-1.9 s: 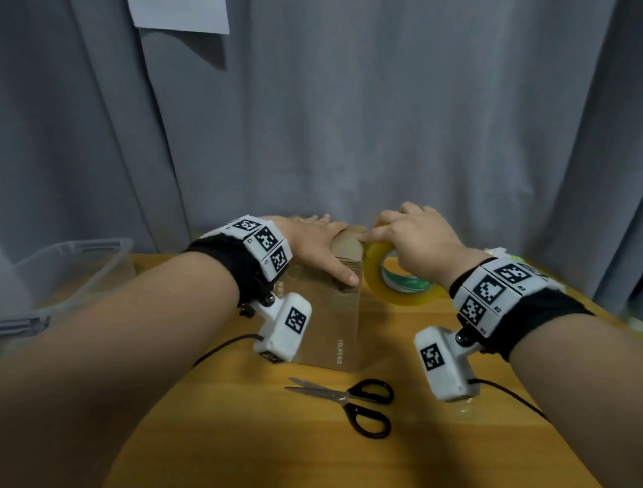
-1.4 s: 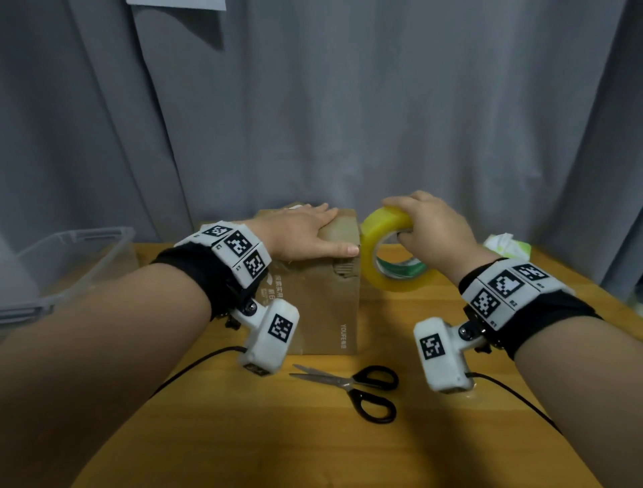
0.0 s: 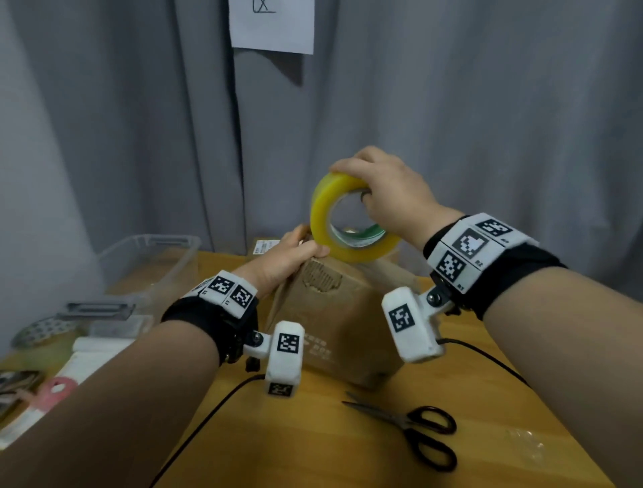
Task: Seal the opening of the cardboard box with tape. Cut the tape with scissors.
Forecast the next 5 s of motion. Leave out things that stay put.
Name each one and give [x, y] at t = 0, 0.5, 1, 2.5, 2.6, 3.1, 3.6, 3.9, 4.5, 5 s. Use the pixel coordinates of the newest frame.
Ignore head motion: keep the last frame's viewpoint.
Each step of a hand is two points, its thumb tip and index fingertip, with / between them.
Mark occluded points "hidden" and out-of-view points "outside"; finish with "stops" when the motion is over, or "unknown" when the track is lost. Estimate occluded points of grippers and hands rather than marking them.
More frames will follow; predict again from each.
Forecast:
large brown cardboard box: [342, 314] [373, 323] [376, 332] [404, 324] [399, 325] [370, 324] [384, 330] [354, 307] [363, 333] [372, 327]
yellow tape roll: [354, 217] [389, 245] [388, 246] [484, 262] [487, 265] [484, 296] [466, 342] [473, 348] [497, 406] [497, 406]
black-handled scissors: [405, 424] [405, 424] [405, 424] [405, 424] [405, 424] [405, 424] [405, 424] [405, 424] [417, 421] [488, 304]
left hand: [334, 246]/[333, 226] [324, 278]/[321, 256] [372, 316]/[337, 263] [437, 314]/[406, 269] [436, 315]/[410, 268] [397, 309]/[389, 262] [437, 313]/[416, 270] [433, 303]/[415, 272] [412, 322]/[409, 290] [431, 318]/[411, 285]
right hand: [371, 187]/[332, 163] [415, 226]/[384, 192] [395, 251]/[416, 215] [490, 231]/[469, 213] [491, 234]/[469, 215] [484, 265]/[448, 236] [467, 315]/[444, 280] [451, 324]/[459, 274] [444, 442]/[441, 417] [497, 327]/[500, 313]

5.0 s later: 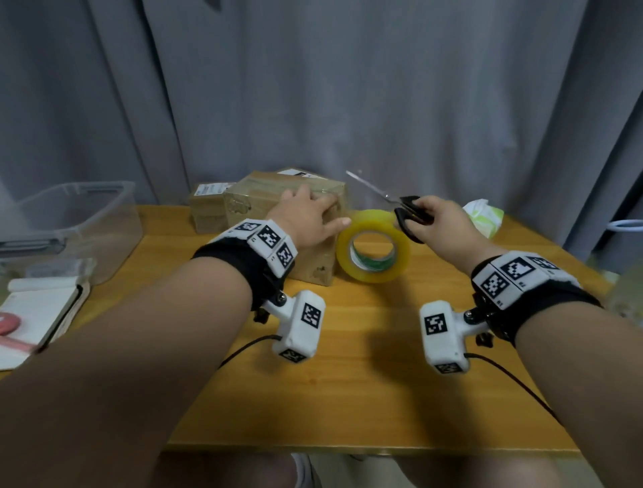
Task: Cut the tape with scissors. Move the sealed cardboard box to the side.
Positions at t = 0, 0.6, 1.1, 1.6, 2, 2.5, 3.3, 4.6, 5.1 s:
large brown cardboard box: [286, 221] [288, 222] [336, 237] [338, 242] stops
yellow tape roll: [373, 247] [373, 247] [373, 247] [280, 283] [270, 287] [260, 277] [266, 269] [266, 284] [218, 311]
black-handled scissors: [394, 202] [377, 175] [325, 187] [322, 191] [320, 191] [329, 175] [355, 253] [347, 246] [337, 305]
left hand: [347, 219]/[334, 197] [328, 220]/[322, 193] [311, 231]/[311, 205] [310, 238]/[305, 242] [306, 240]/[293, 247] [296, 226]/[298, 238] [295, 218]/[305, 221] [298, 229]/[300, 245] [261, 242]/[258, 249]
right hand: [400, 219]/[404, 210] [369, 191]/[378, 192] [322, 210]/[342, 207] [317, 215]/[335, 203] [315, 213]/[337, 197] [317, 188]/[340, 195] [351, 260]/[387, 297] [337, 258]/[373, 272] [341, 322]/[368, 320]

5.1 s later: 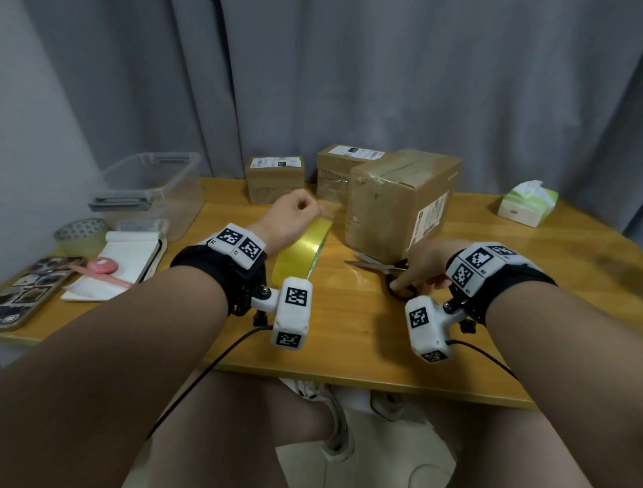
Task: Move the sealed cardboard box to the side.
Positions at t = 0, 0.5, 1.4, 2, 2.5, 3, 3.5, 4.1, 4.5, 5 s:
large brown cardboard box: [402, 204] [402, 204] [402, 204] [402, 204] [402, 204] [402, 204] [389, 206] [403, 195] [407, 195] [437, 190]
yellow tape roll: [301, 253] [308, 255] [312, 256] [314, 256] [319, 269] [309, 268] [303, 258] [293, 232] stops
left hand: [323, 205]/[319, 212] [335, 206]/[332, 216] [341, 227]/[332, 214] [339, 228]/[342, 217] [344, 225]/[337, 228] [338, 236]/[330, 221] [330, 231]/[321, 221] [410, 181]/[377, 171] [403, 177]/[378, 163] [416, 208]/[375, 175]
right hand: [391, 284]/[418, 284] [397, 253]/[413, 256] [345, 202]/[357, 212] [352, 216]/[356, 215] [347, 234]/[346, 224] [337, 244]/[354, 257] [386, 157]/[382, 152] [400, 163]/[389, 163] [421, 160]/[429, 153] [461, 190]/[490, 168]

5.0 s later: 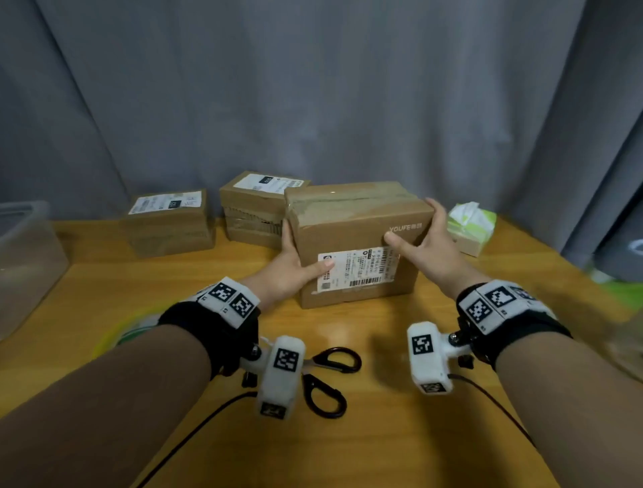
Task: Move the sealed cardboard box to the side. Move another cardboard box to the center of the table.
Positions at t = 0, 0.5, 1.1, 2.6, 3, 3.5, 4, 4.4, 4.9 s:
large brown cardboard box: [358, 241] [390, 210] [392, 228] [400, 231] stops
black-handled scissors: [313, 370] [313, 370] [313, 370] [313, 370] [312, 374] [369, 379] stops
medium cardboard box with tear strip: [258, 207] [258, 207] [258, 207] [276, 257] [275, 265] [288, 270] [285, 282] stops
left hand: [334, 265]/[284, 221] [350, 207]/[335, 196] [319, 196]/[308, 195] [225, 253]/[210, 230] [218, 287]/[189, 240] [249, 255]/[234, 226] [270, 260]/[253, 239] [257, 256]/[266, 244] [275, 276]/[271, 259]
right hand: [386, 237]/[419, 205] [423, 203]/[435, 189] [383, 200]/[388, 180] [291, 259]/[330, 232] [324, 376]/[336, 294] [334, 308]/[343, 252] [320, 280]/[300, 268] [324, 290]/[305, 254] [318, 296]/[339, 251]

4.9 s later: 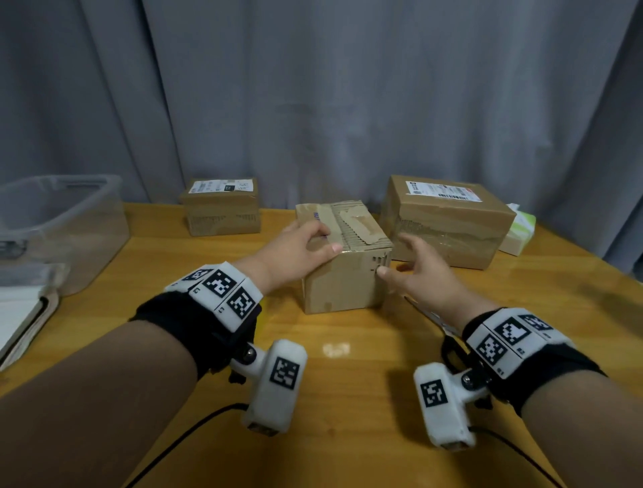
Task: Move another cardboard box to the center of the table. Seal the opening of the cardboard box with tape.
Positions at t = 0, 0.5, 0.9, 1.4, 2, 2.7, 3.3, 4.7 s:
yellow tape roll: [253, 308] [253, 308] [253, 308] [253, 308] [253, 308] [253, 308] [234, 263] [247, 266]
medium cardboard box with tear strip: [344, 257] [352, 250] [351, 262] [356, 264] [358, 273] [352, 280] stops
left hand: [340, 243]/[332, 231] [326, 256]/[322, 224] [337, 236]/[342, 235] [347, 236]/[330, 239] [339, 233]/[334, 240] [282, 243]/[269, 250] [233, 218]/[224, 246] [278, 210]/[247, 244]
right hand: [376, 268]/[394, 231] [372, 246]/[368, 223] [370, 229]/[358, 222] [371, 232]/[360, 228] [373, 244]/[360, 240] [358, 237]/[362, 245] [355, 200]/[355, 189] [348, 197]/[362, 214]

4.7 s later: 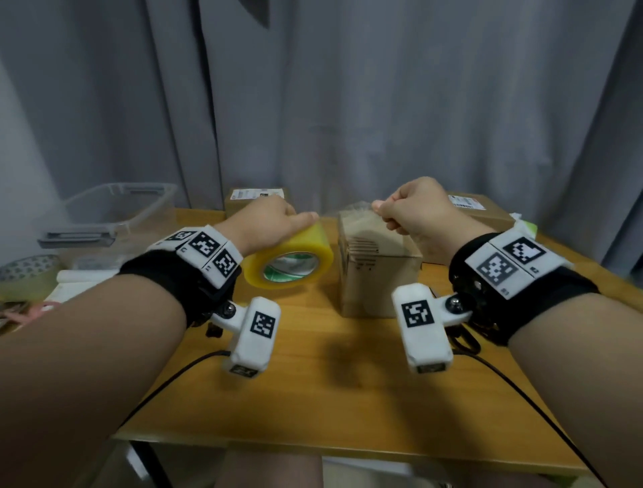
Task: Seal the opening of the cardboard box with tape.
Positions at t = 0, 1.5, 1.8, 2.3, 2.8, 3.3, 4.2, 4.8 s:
yellow tape roll: [288, 257] [315, 262] [313, 257] [292, 288] [306, 292] [306, 287] [313, 285] [321, 289]
left hand: [319, 210]/[293, 237] [353, 227]/[323, 237] [327, 258]/[315, 221] [329, 272]/[327, 250] [347, 270]/[341, 257] [340, 268]/[337, 247] [345, 264]/[340, 245] [349, 263]/[344, 249]
right hand: [374, 201]/[385, 214] [355, 229]/[354, 221] [358, 234]/[357, 221] [362, 232]/[358, 219] [361, 231]/[357, 222] [355, 242]/[359, 227] [356, 245]/[360, 222] [413, 242]/[416, 230]

